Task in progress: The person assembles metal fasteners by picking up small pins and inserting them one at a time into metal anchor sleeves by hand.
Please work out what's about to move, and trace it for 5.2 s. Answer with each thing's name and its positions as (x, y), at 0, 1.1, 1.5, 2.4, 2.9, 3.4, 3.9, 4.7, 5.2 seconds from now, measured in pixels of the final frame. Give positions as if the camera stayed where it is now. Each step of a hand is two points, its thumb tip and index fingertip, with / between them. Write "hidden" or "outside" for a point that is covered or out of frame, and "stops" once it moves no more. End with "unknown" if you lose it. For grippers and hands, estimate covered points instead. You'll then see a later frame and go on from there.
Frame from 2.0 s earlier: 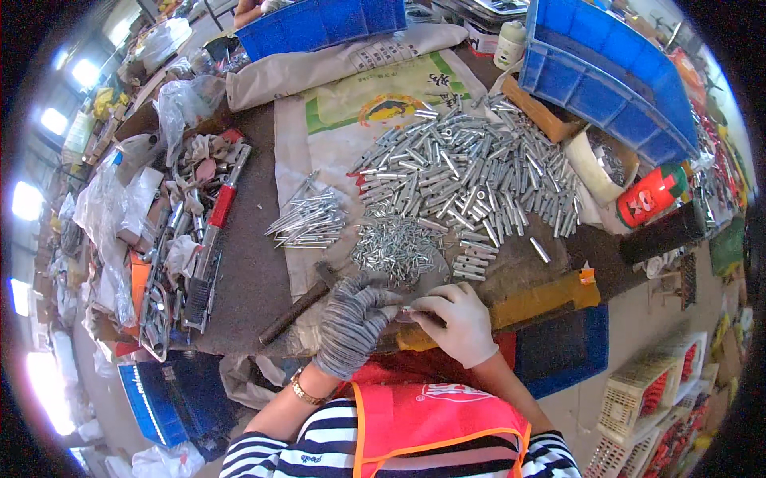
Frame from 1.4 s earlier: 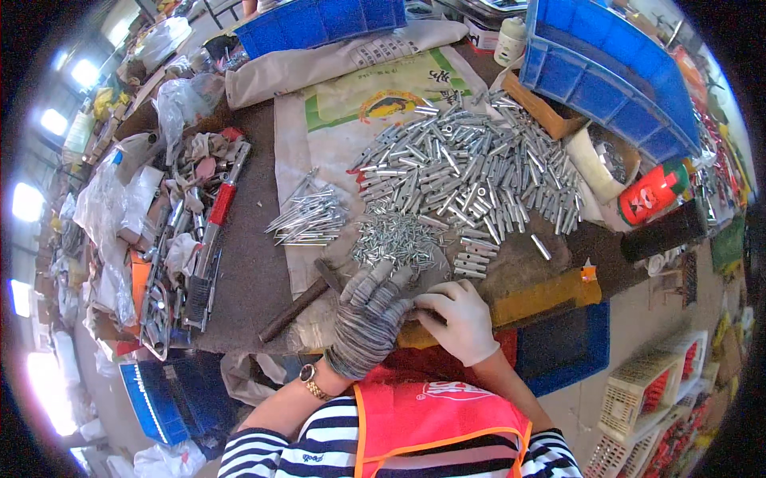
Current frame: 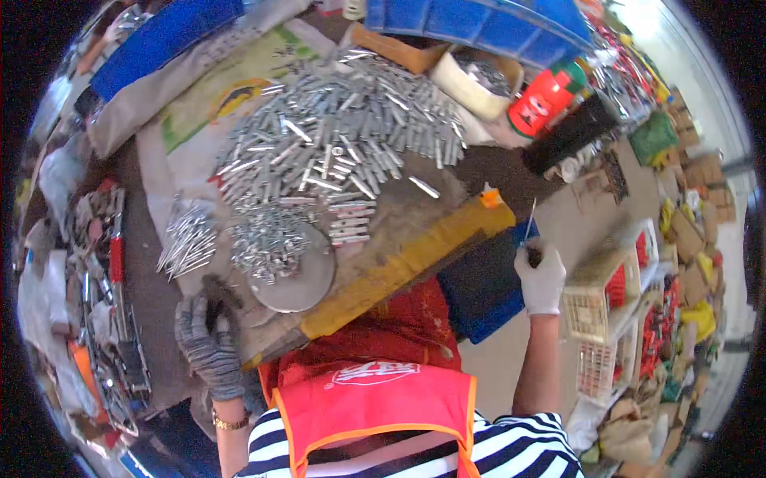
hammer with dark wooden handle: (213, 313) (199, 314) (199, 314) (202, 321) stops
long thin metal pin: (530, 220) (440, 302) hidden hidden hidden hidden hidden hidden hidden
silver metal sleeve: (424, 188) (424, 188) (424, 188) (430, 190) (340, 277) (320, 290) (320, 287) (320, 288) (325, 285)
left hand: (219, 318)/(200, 298) (198, 316)/(184, 298) (204, 314)/(191, 296) (209, 290)/(200, 277) (198, 268)/(197, 262) (288, 304)/(288, 292) (290, 306)/(289, 294) (302, 311)/(299, 293) (315, 268)/(314, 245)
right hand: (520, 251)/(529, 244) (453, 313)/(453, 311) (450, 310)/(453, 309) (433, 195)/(439, 182) (350, 285)/(346, 270) (333, 296)/(328, 281) stops

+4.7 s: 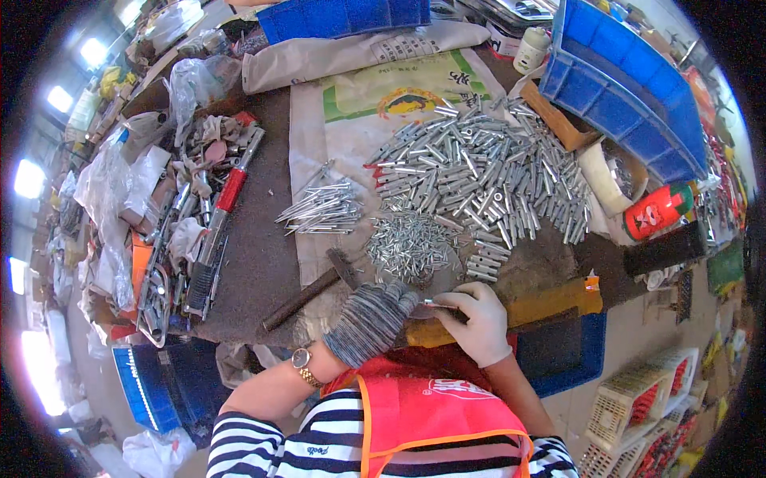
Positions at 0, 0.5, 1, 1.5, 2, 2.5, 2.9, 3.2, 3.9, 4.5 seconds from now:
hammer with dark wooden handle: (308, 294) (308, 294) (308, 294) (308, 294) (308, 294) (325, 286) (320, 299) (383, 326) stops
silver metal sleeve: (437, 304) (438, 302) (426, 302) (421, 303) (423, 302) (422, 303) (426, 298) (433, 299) stops
long thin metal pin: (419, 302) hidden hidden hidden hidden (396, 298) (394, 298) (395, 299) (394, 297) (399, 288)
left hand: (405, 315)/(409, 299) (438, 284)/(445, 264) (445, 276)/(448, 261) (418, 306)/(417, 296) (415, 313)/(420, 301) (333, 294)/(323, 264) (337, 303)/(327, 278) (379, 339)/(399, 312) (385, 336)/(411, 307) (384, 338)/(414, 308)
right hand: (438, 313)/(441, 300) (437, 312)/(443, 301) (435, 311)/(439, 300) (434, 311)/(436, 301) (434, 312)/(436, 300) (435, 318)/(425, 299) (435, 311)/(433, 294) stops

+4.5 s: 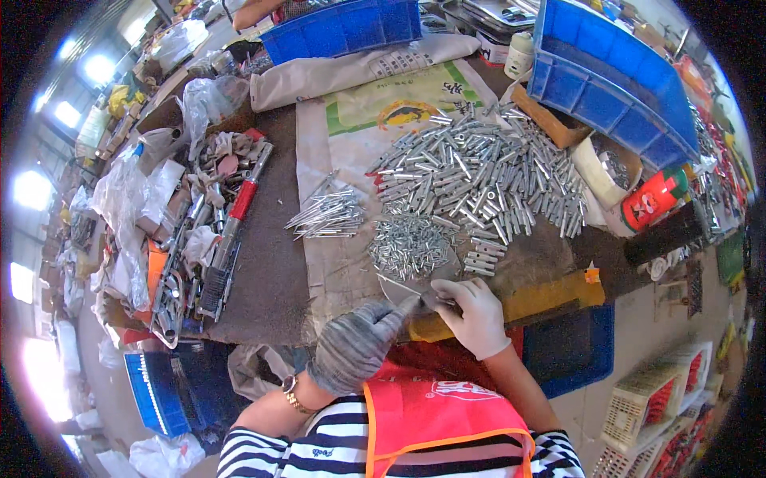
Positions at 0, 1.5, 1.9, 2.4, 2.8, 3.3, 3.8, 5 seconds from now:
hammer with dark wooden handle: (385, 320) hidden hidden hidden hidden (299, 303) stops
silver metal sleeve: (440, 300) (589, 346) hidden hidden hidden hidden hidden hidden
long thin metal pin: (401, 286) (598, 325) (520, 355) hidden hidden hidden hidden hidden
left hand: (386, 332)/(413, 302) (323, 236)/(327, 222) (311, 234)/(313, 221) (327, 232)/(328, 220) (331, 249)/(329, 239) (360, 290)/(358, 282) (371, 292)/(367, 284) (371, 295)/(370, 285)
right hand: (436, 306)/(437, 287) (584, 350)/(595, 347) (524, 369)/(526, 368) (530, 377)/(531, 376) (578, 292)/(584, 283) (522, 229)/(527, 205) (534, 258)/(544, 239) (516, 247)/(516, 238)

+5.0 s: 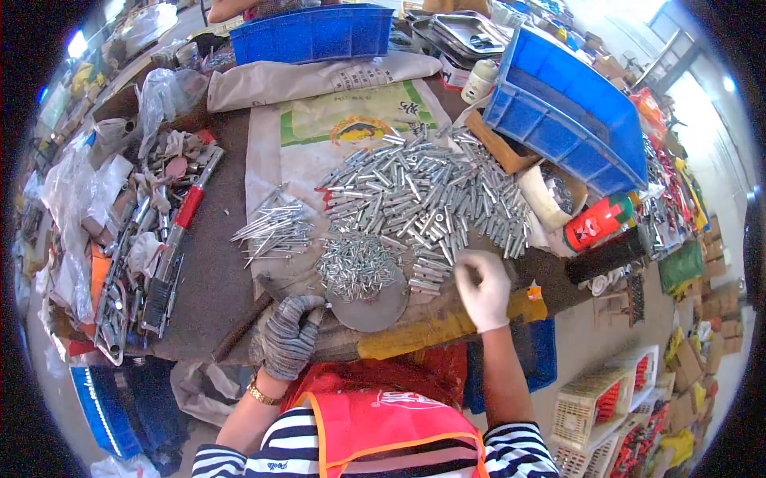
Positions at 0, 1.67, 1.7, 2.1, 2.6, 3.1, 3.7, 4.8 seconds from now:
silver metal sleeve: hidden hidden hidden hidden hidden hidden (513, 257) (384, 319)
long thin metal pin: (323, 306) (323, 306) (323, 307) (323, 308) (326, 306) (327, 305) (325, 305) (352, 317)
left hand: (319, 313)/(318, 303) (319, 312)/(318, 303) (318, 312)/(318, 303) (321, 314)/(320, 303) (321, 312)/(321, 303) (320, 313)/(320, 302) (321, 312)/(321, 302) (340, 325)/(343, 312)
right hand: (461, 267)/(462, 258) (469, 263)/(469, 248) (457, 264)/(458, 249) (433, 288)/(432, 268) (427, 290)/(429, 280) (513, 255)/(529, 246) (505, 259)/(512, 256) (388, 328)/(389, 315)

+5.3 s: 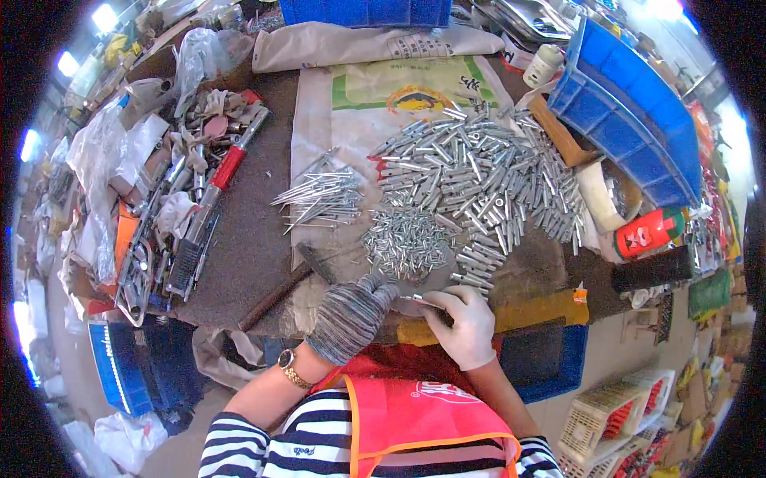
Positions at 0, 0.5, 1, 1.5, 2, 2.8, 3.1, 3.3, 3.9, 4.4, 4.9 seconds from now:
left hand: (383, 304)/(390, 291) (382, 309)/(390, 295) (393, 307)/(401, 294) (421, 287)/(428, 262) (428, 272)/(432, 249) (396, 273)/(404, 257) (389, 289)/(399, 276) (393, 286)/(400, 271) (394, 275)/(405, 261) (397, 283)/(400, 268) (411, 302)/(416, 289)

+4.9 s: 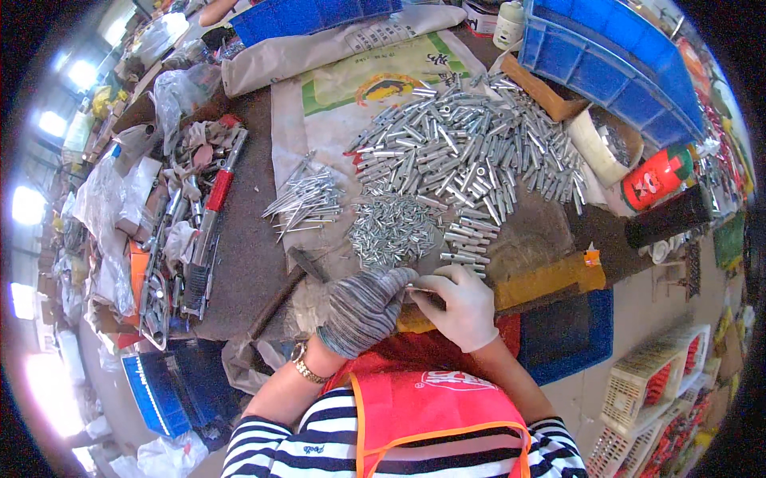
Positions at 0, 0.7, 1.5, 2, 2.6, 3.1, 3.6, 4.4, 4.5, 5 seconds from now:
long thin metal pin: (387, 284) (377, 280) (385, 273) (480, 311) (528, 329) (516, 333) hidden hidden hidden hidden
long thin metal pin: hidden hidden hidden hidden hidden hidden (336, 256) (388, 285) (393, 285) (402, 287)
left hand: (404, 290)/(407, 276) (330, 293)/(324, 266) (315, 241)/(312, 228) (303, 221)/(308, 214) (298, 239)/(295, 233) (298, 239)/(294, 232) (336, 264)/(329, 256) (376, 291)/(377, 280) (376, 295)/(379, 282) (383, 299)/(390, 282)
right hand: (417, 295)/(424, 284) (418, 297)/(415, 284) (418, 287)/(425, 279) (514, 277)/(523, 267) (531, 347)/(536, 345) (524, 353)/(524, 351) (576, 291)/(581, 284) (421, 301)/(423, 288) stops

